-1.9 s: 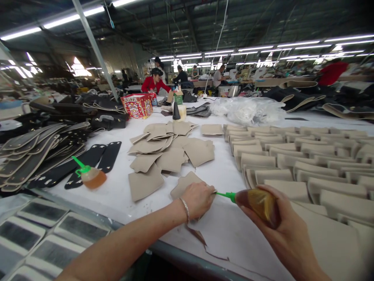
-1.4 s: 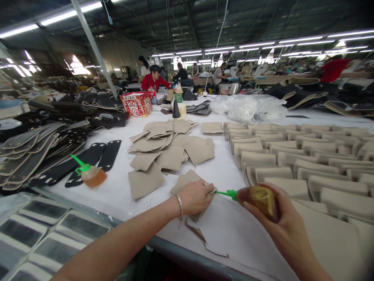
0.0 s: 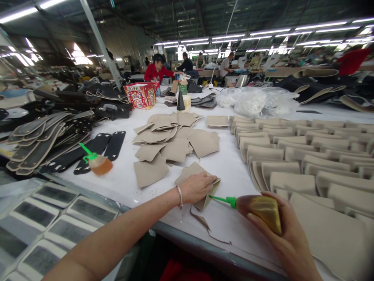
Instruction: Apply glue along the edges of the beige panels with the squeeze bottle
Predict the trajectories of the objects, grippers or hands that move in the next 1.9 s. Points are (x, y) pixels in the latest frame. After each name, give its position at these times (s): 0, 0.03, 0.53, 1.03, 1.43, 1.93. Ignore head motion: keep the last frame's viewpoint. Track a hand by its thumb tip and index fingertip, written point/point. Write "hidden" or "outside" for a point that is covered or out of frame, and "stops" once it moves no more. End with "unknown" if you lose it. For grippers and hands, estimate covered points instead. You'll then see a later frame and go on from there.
glue squeeze bottle with green nozzle: (257, 210) (255, 213) (257, 205) (254, 212) (266, 215) (263, 203)
right hand: (249, 214)/(259, 197) (248, 215)/(258, 197) (252, 204)/(261, 189) (249, 212)/(257, 198) (268, 211)/(262, 202) (257, 201)/(266, 190)

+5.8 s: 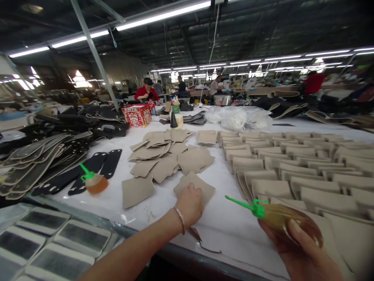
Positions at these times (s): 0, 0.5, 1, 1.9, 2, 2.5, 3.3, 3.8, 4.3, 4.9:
glue squeeze bottle with green nozzle: (286, 222) (271, 213) (255, 205) (248, 206) (249, 201) (248, 201) (245, 216) (244, 219) (247, 215) (248, 203)
left hand: (202, 203)/(200, 197) (206, 207)/(205, 197) (202, 198)/(210, 198) (207, 199)/(213, 194) (206, 199)/(213, 194) (205, 199)/(213, 194) (206, 200)/(211, 193) stops
right hand: (288, 218)/(283, 209) (264, 210)/(274, 198) (245, 205)/(259, 190) (240, 205)/(249, 192) (241, 203)/(251, 190) (241, 202)/(252, 190) (239, 218)/(247, 203) (238, 222)/(245, 206) (241, 216)/(248, 202) (241, 202)/(254, 191)

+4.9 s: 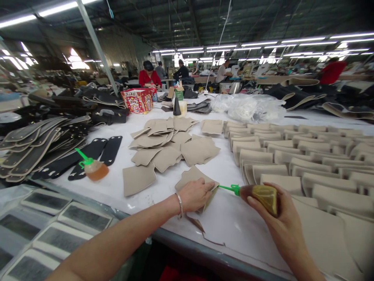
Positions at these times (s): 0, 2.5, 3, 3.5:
beige panel: hidden (207, 145) (205, 145) (223, 178)
left hand: (210, 191)/(214, 187) (206, 161)/(211, 155) (225, 152)/(219, 147) (203, 172)/(216, 175)

